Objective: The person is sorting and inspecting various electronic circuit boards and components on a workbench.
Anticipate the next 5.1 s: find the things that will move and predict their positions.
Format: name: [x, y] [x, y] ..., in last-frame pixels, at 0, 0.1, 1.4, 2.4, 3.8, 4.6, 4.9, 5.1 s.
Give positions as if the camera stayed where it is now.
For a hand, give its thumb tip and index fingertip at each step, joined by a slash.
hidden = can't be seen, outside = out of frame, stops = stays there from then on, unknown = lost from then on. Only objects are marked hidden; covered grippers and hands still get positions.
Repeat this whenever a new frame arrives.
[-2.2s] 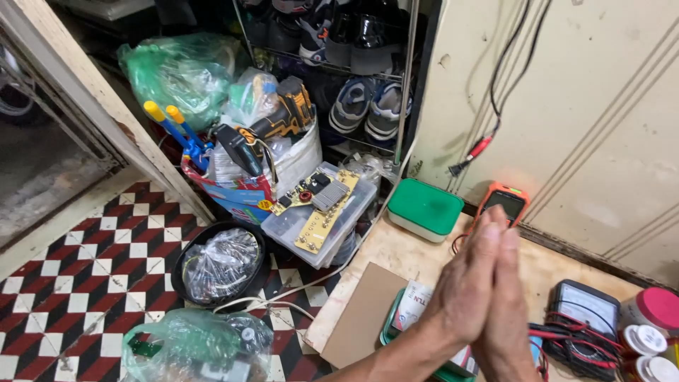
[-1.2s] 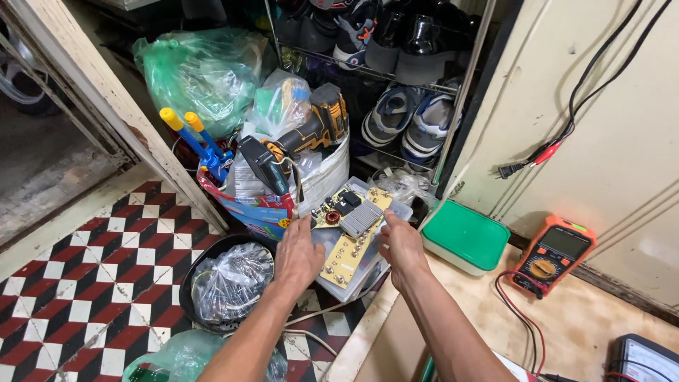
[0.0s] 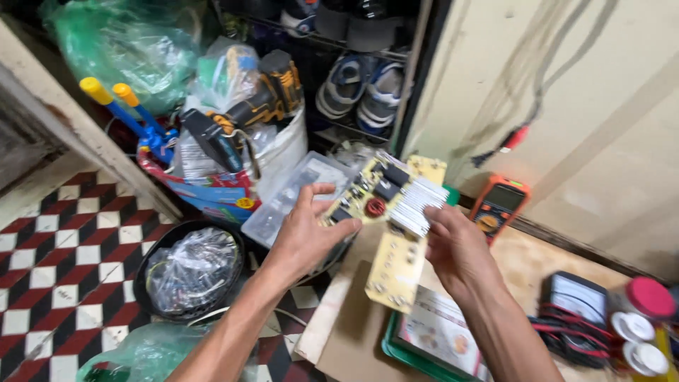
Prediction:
circuit board with silver heatsink and red coil: [388, 195] [432, 237] [421, 309] [468, 307] [466, 318] [484, 321] [478, 324] [471, 326]
long yellow display circuit board: [401, 249] [447, 300] [436, 352] [503, 318] [503, 323] [515, 329] [456, 344] [444, 345]
small white printed carton: [440, 331] [440, 331] [504, 293] [524, 233] [537, 246] stops
left hand: [356, 226]/[327, 191] [392, 243]/[376, 213] [408, 310]/[395, 304] [460, 311]/[442, 286] [457, 336]/[444, 279] [453, 361]/[445, 289] [427, 365]/[421, 295] [408, 364]/[404, 298]
right hand: [424, 212]/[432, 210] [471, 255]/[469, 248] [497, 332]/[540, 282] [535, 262]/[539, 214] [542, 290]/[568, 289] [618, 303]/[634, 276] [620, 304]/[630, 295] [610, 300]/[637, 270]

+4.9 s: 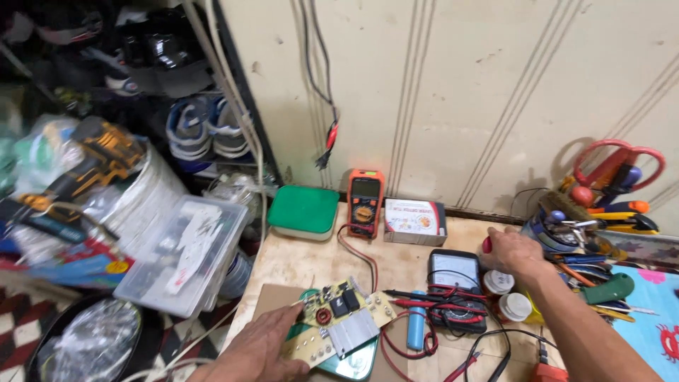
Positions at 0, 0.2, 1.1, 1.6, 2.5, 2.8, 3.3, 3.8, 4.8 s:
circuit board with silver heatsink and red coil: [339, 315] [335, 320] [320, 322] [315, 331] stops
long yellow display circuit board: [324, 342] [316, 346] [304, 346] [300, 347] [300, 347] [300, 347] [295, 346] stops
left hand: [307, 370]/[302, 303] [293, 376]/[288, 311] [291, 372]/[280, 316] [256, 338]/[272, 328] outside/[229, 358] [249, 374]/[228, 342] [275, 315]/[274, 296] [280, 327]/[273, 303] [283, 302]/[284, 289]
right hand: [481, 252]/[491, 241] [465, 252]/[482, 219] [355, 349]/[344, 322] [403, 370]/[399, 374] outside outside/[397, 374] [378, 337]/[385, 333] [351, 335]/[378, 309] [334, 373]/[342, 322]

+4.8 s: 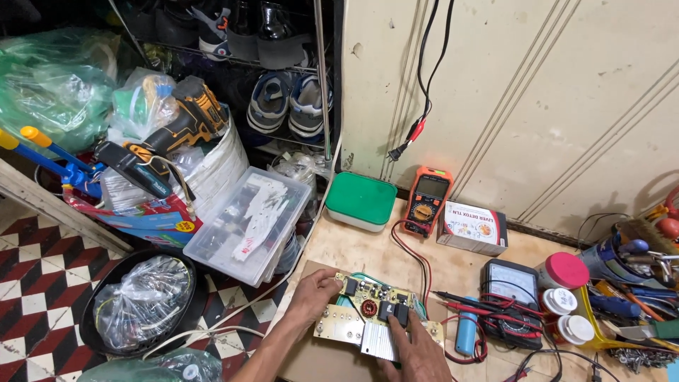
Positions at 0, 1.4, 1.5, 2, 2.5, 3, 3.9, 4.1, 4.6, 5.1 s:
circuit board with silver heatsink and red coil: [378, 315] [363, 307] [359, 312] [332, 292] [340, 304] [344, 315] [362, 316] stops
long yellow display circuit board: [353, 329] [425, 329] [425, 329] [419, 321] [448, 350] [449, 354] [464, 341] [459, 336] [416, 293] [450, 339]
left hand: [341, 285]/[340, 273] [354, 296]/[354, 299] [352, 296]/[360, 296] [323, 299]/[311, 308] [330, 303]/[298, 318] [336, 308]/[308, 294] [335, 318]/[325, 294] [335, 327]/[330, 297] [350, 354]/[342, 317] [355, 368]/[347, 318]
right hand: [379, 363]/[392, 315] [410, 334]/[424, 315] [408, 335]/[411, 316] [444, 311]/[435, 315] [454, 294]/[441, 304] [443, 286]/[438, 305] [423, 290]/[441, 306] [420, 291]/[432, 306] [422, 293]/[423, 283] [371, 354]/[378, 320]

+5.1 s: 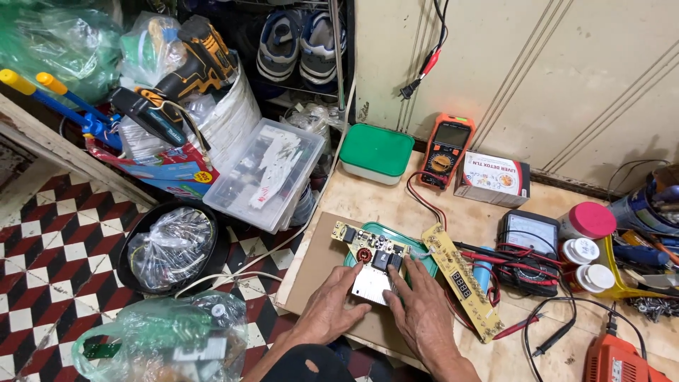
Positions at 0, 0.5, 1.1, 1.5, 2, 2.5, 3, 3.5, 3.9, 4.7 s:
circuit board with silver heatsink and red coil: [372, 262] [375, 263] [374, 263] [374, 264] [372, 265] [346, 264] stops
green plastic bag of circuit boards: [168, 340] [168, 340] [168, 340] [168, 340] [168, 340] [168, 340] outside outside outside outside
left hand: [369, 307]/[362, 263] [364, 300]/[362, 262] [364, 299]/[363, 263] [364, 300]/[360, 259] [364, 303]/[362, 265] [150, 381]/outside [211, 380]/[213, 357] outside/[216, 373] [191, 338]/[196, 346] outside
right hand: [385, 296]/[392, 266] [388, 299]/[393, 266] [388, 299]/[393, 267] [389, 300]/[393, 268] [390, 297]/[392, 269] [315, 379]/[308, 323] [178, 372]/[174, 345] [156, 315]/[162, 327] [138, 334]/[138, 343] [117, 334]/[124, 345]

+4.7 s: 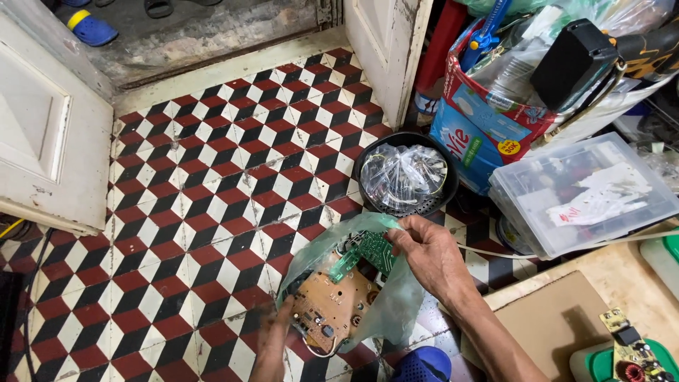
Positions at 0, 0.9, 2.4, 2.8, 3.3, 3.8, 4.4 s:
green plastic bag of circuit boards: [348, 286] [383, 290] [378, 279] [408, 279] [371, 282] [350, 282] [337, 276]
left hand: [289, 296]/[284, 307] [375, 287]/[360, 271] [341, 231]/[348, 252] [433, 217]/[437, 231] [310, 248]/[331, 253] [276, 246]/[307, 251] [275, 255]/[304, 250]
right hand: [393, 231]/[388, 242] [427, 248]/[418, 246] [424, 287]/[431, 289] [472, 280]/[484, 285] [444, 291]/[454, 287] [401, 299]/[418, 282] [323, 284]/[318, 288]

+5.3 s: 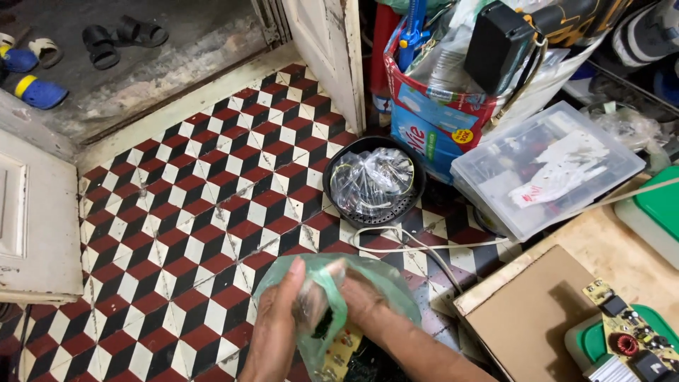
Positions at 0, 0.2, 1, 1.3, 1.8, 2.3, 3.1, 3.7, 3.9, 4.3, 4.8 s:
green plastic bag of circuit boards: [337, 313] [340, 321] [358, 318] [368, 320] [366, 312] [361, 298] [361, 312] [338, 321] [351, 323] [383, 297] [412, 296]
black cooling fan: hidden hidden [386, 243] [476, 219] outside outside outside stops
left hand: [298, 260]/[321, 278] [272, 246]/[310, 270] [300, 229]/[317, 264] [312, 260]/[324, 258] [357, 280]/[361, 300] [395, 343]/[381, 326] [330, 308]/[334, 309] [246, 270]/[273, 259] [293, 281]/[309, 264] [365, 261]/[380, 261] [348, 129]/[398, 130]
right hand: [337, 280]/[315, 270] [344, 285]/[316, 273] [401, 233]/[404, 238] [498, 206]/[492, 197] outside outside [430, 348]/[459, 325] [442, 269]/[429, 240] [394, 259]/[386, 241] [318, 342]/[307, 313] unknown

